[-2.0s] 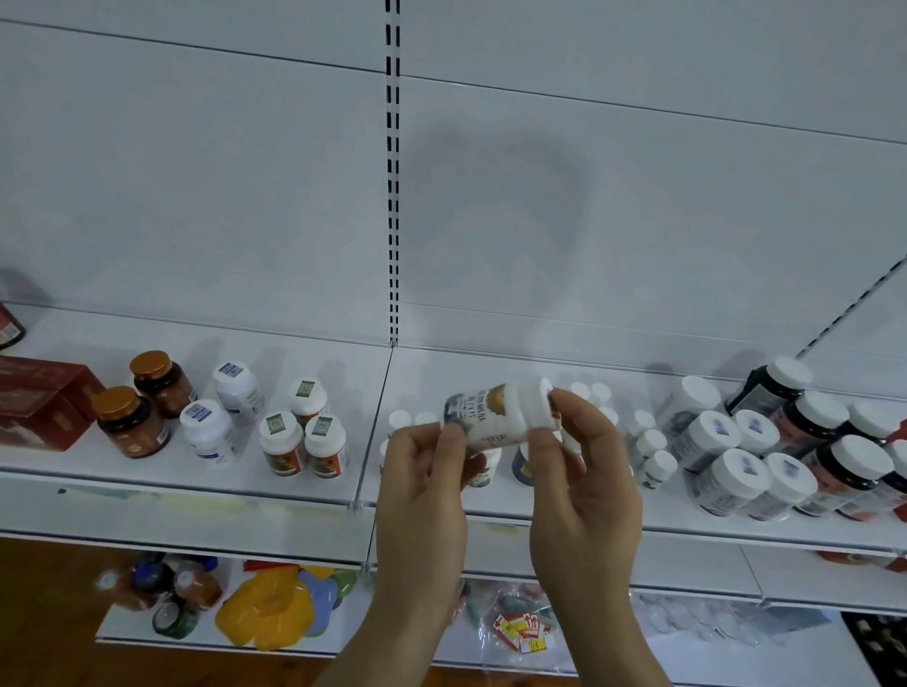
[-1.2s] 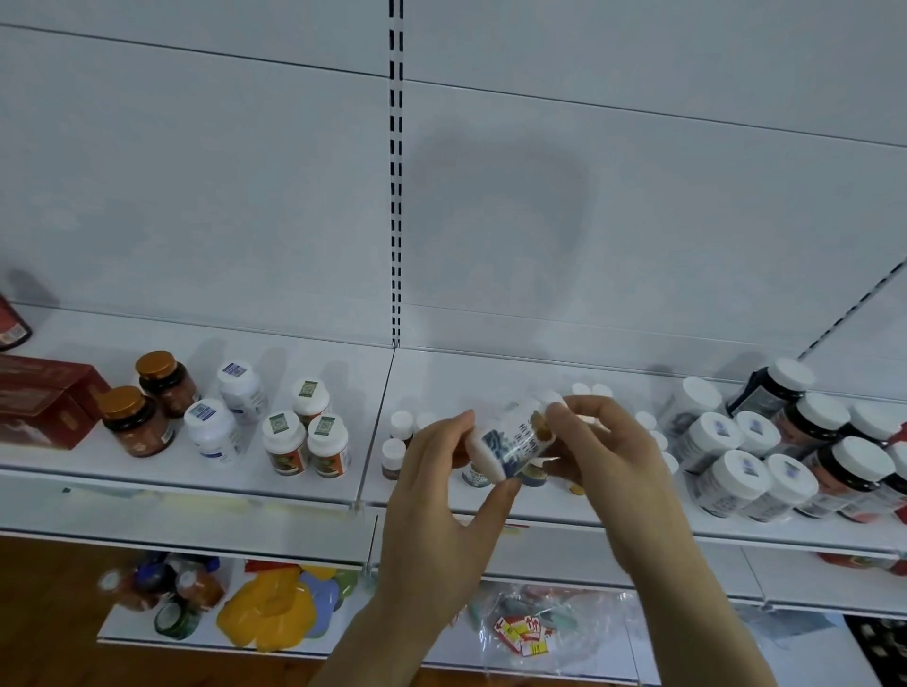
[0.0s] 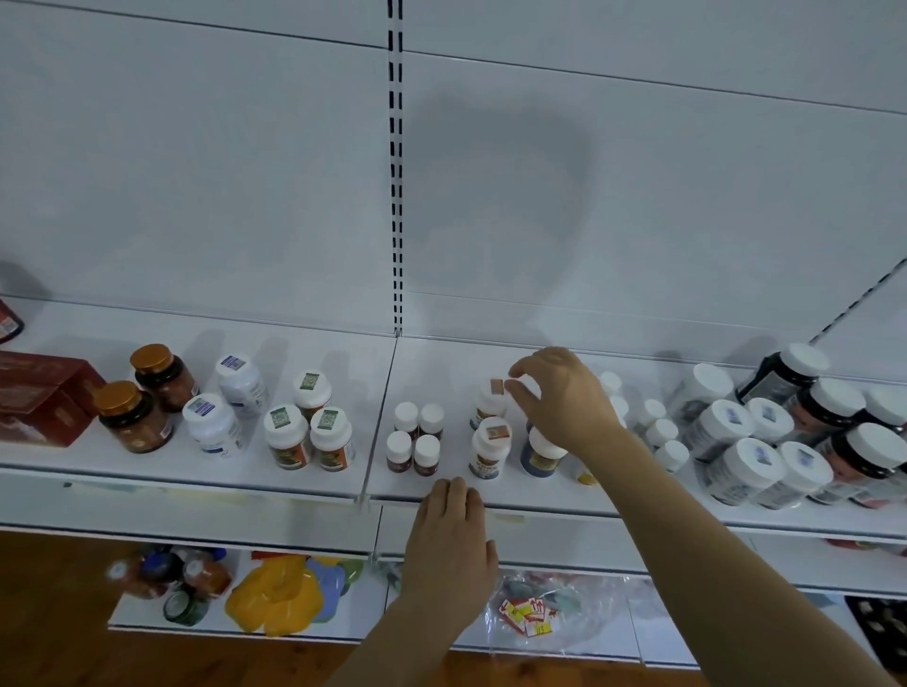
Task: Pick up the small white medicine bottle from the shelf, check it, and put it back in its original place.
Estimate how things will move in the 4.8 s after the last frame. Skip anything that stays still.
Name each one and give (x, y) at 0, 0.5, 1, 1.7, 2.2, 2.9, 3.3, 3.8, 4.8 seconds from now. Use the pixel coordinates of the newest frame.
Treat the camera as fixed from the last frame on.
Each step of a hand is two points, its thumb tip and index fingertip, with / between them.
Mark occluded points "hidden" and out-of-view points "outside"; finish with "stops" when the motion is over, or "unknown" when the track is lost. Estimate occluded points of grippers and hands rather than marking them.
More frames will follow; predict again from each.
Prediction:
white medicine bottle with blue and gold label: (541, 450) (551, 452) (653, 463) (774, 477) (736, 451) (677, 420) (665, 410) (647, 400) (636, 396)
left hand: (494, 529)/(474, 479) (514, 533)/(493, 483) (558, 474)/(554, 466) (569, 451)/(562, 432) (560, 439)/(554, 419) (554, 427)/(546, 404) (554, 420)/(544, 396) (550, 414)/(547, 400) (551, 404)/(573, 395)
right hand: (514, 382)/(518, 380) (557, 450)/(563, 440) (579, 419)/(591, 410) (656, 414)/(658, 416) (650, 415)/(652, 400) (648, 410)/(640, 399) (645, 403)/(634, 397) (637, 405)/(634, 386) (603, 417)/(675, 366)

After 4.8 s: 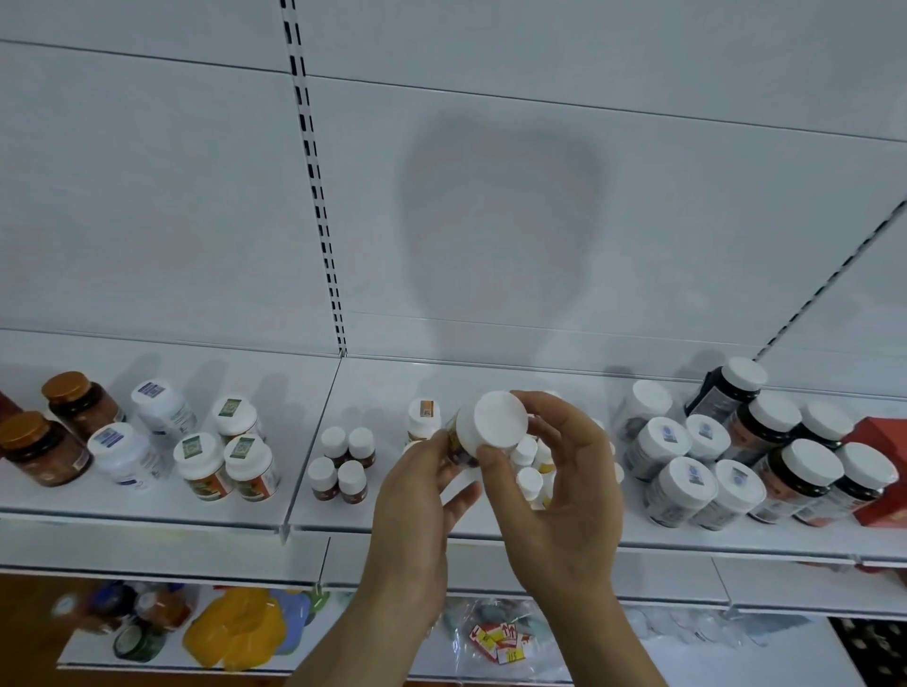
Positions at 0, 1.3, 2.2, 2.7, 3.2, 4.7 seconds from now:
white medicine bottle with blue and gold label: (485, 426) (504, 428) (486, 477) (486, 490) stops
white medicine bottle with blue and gold label: (482, 469) (482, 469) (482, 469) (482, 469) (476, 435) (534, 457)
left hand: (449, 429)/(472, 420) (514, 462)/(462, 404) (479, 535)/(466, 496) (464, 581)/(455, 542) (464, 573)/(458, 534) (477, 464)/(475, 435)
right hand: (483, 445)/(537, 393) (564, 425)/(539, 408) (495, 481)/(509, 474) (497, 453)/(507, 448) (488, 417)/(493, 408) (585, 440)/(580, 426)

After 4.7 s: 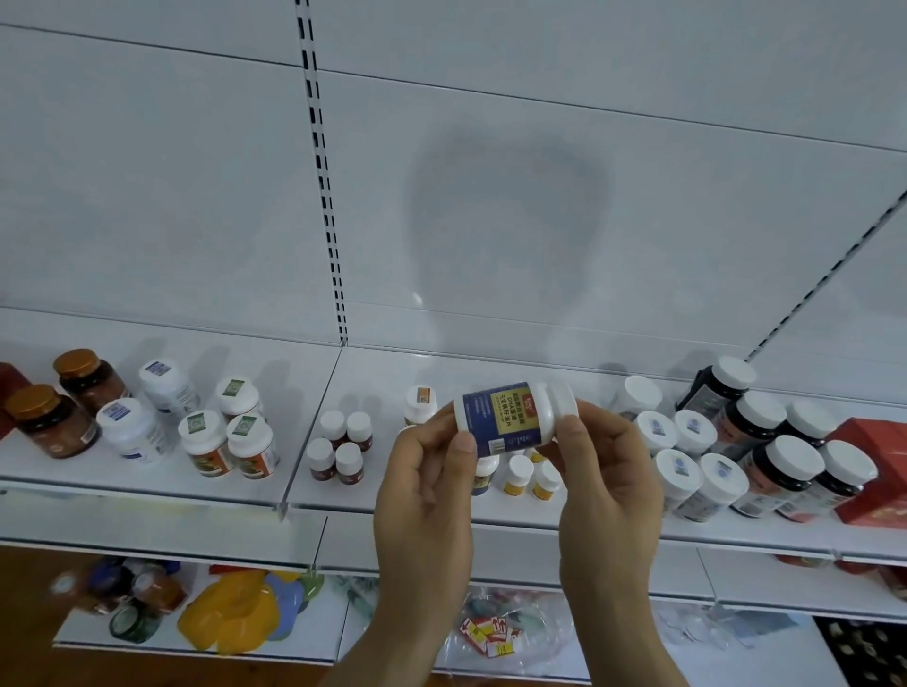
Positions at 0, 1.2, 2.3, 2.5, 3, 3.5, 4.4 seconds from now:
white medicine bottle with blue and gold label: (514, 415) (488, 421) (484, 417) (485, 418) (489, 427) (484, 415) (496, 437)
left hand: (466, 436)/(466, 410) (446, 428)/(443, 406) (444, 426)/(443, 422) (438, 423)/(442, 412) (445, 429)/(465, 422) (494, 434)/(429, 392) (507, 486)/(479, 435)
right hand: (571, 420)/(566, 407) (546, 419)/(539, 418) (532, 416)/(534, 410) (526, 420)/(537, 409) (496, 448)/(542, 401) (529, 447)/(524, 419) (522, 412)/(536, 415)

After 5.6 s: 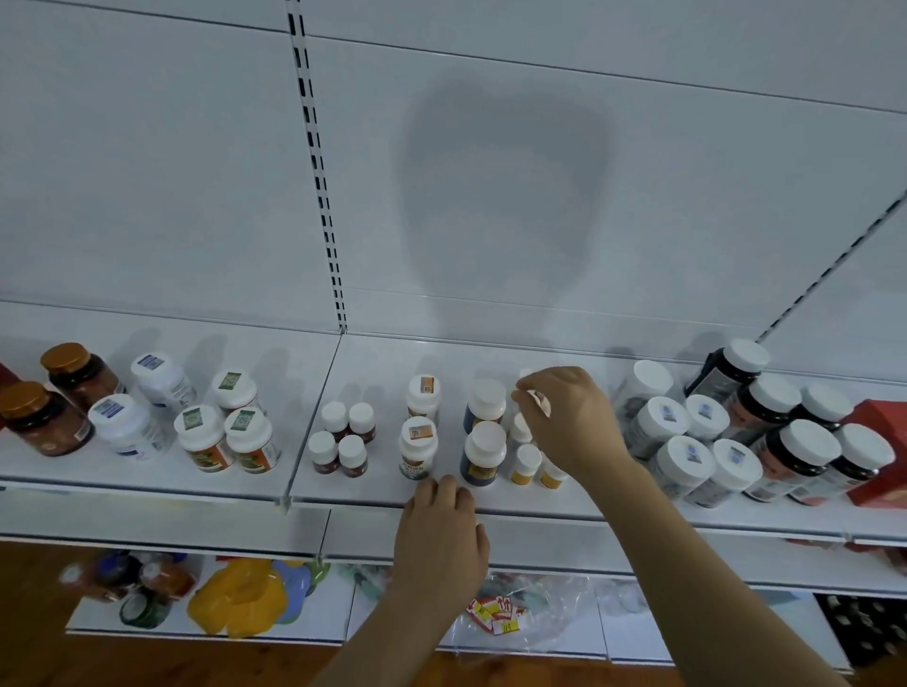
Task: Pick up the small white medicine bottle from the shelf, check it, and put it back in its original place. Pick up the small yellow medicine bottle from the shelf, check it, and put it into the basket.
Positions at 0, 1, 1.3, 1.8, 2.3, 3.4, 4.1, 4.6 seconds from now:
small medicine bottle with yellow label: (524, 463) (550, 446) (590, 455) (614, 450) (586, 452) (573, 454) (590, 453) (582, 459)
left hand: (486, 514)/(469, 482) (537, 482)/(530, 463) (577, 466)/(572, 452) (591, 460)/(595, 446) (567, 464)/(556, 435) (548, 461)/(545, 439) (546, 464)/(572, 456) (606, 475)/(563, 436)
right hand: (524, 396)/(524, 393) (579, 427)/(578, 431) (618, 442)/(618, 450) (635, 457)/(638, 441) (617, 450)/(620, 445) (604, 455)/(599, 441) (585, 469)/(636, 443) (590, 473)/(581, 453)

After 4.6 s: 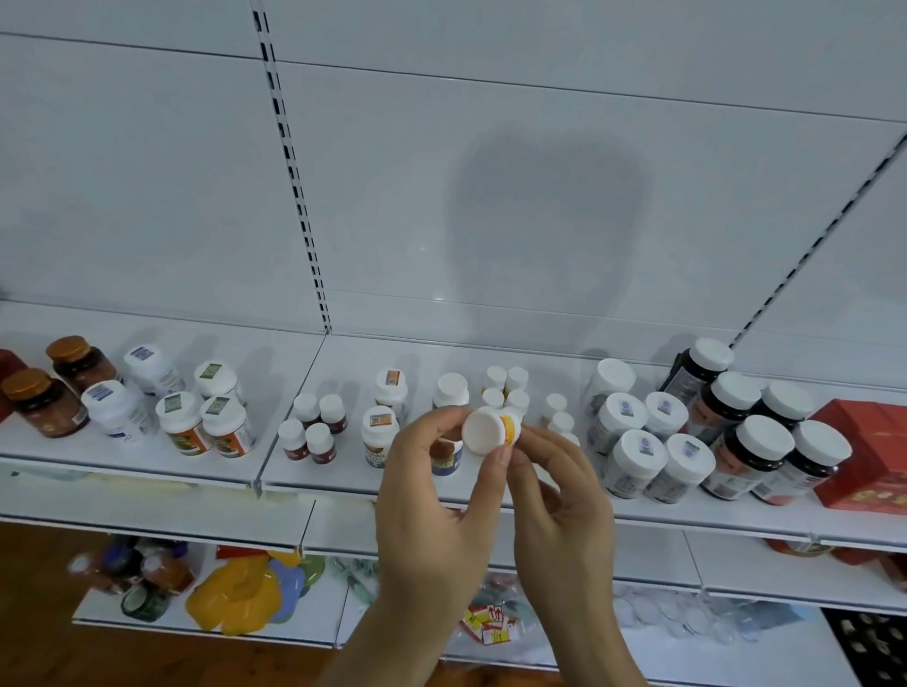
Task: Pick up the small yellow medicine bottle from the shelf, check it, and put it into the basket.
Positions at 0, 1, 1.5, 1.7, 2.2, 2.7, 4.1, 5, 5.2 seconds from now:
small medicine bottle with yellow label: (492, 429) (485, 450) stops
small medicine bottle with yellow label: (511, 462) (511, 462) (511, 462) (511, 462) (528, 447) (525, 421) (499, 412) (502, 407) (507, 405)
left hand: (509, 442)/(467, 405) (481, 517)/(467, 479) (480, 531)/(466, 494) (483, 516)/(470, 478) (492, 497)/(480, 475) (507, 430)/(504, 409) (478, 425)/(474, 394) (480, 418)/(480, 398) (477, 414)/(487, 401)
right hand: (512, 449)/(502, 429) (491, 451)/(502, 449) (489, 460)/(501, 448) (519, 452)/(523, 437) (538, 448)/(544, 442) (554, 427)/(556, 419) (536, 419)/(534, 411) (530, 415)/(534, 409) (517, 414)/(546, 397)

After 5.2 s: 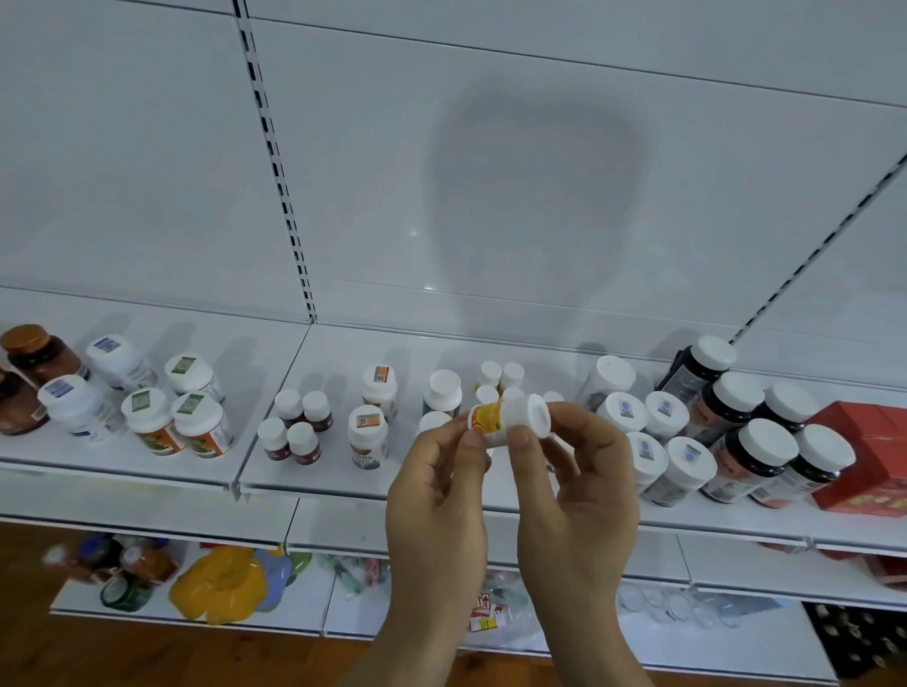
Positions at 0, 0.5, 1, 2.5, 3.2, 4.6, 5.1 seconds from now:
small medicine bottle with yellow label: (507, 418) (514, 423) (500, 422) (505, 459) stops
small medicine bottle with yellow label: (479, 421) (479, 421) (479, 421) (479, 421) (482, 409) (496, 403) (477, 397)
left hand: (473, 428)/(485, 411) (475, 431)/(497, 427) (522, 441)/(485, 398) (480, 510)/(469, 477) (475, 508)/(468, 480) (467, 409)/(469, 383) (450, 409)/(449, 379)
right hand: (518, 427)/(551, 412) (513, 435)/(546, 405) (521, 444)/(499, 435) (517, 456)/(517, 444) (487, 396)/(494, 398) (538, 402)/(533, 397) (516, 402)/(511, 390)

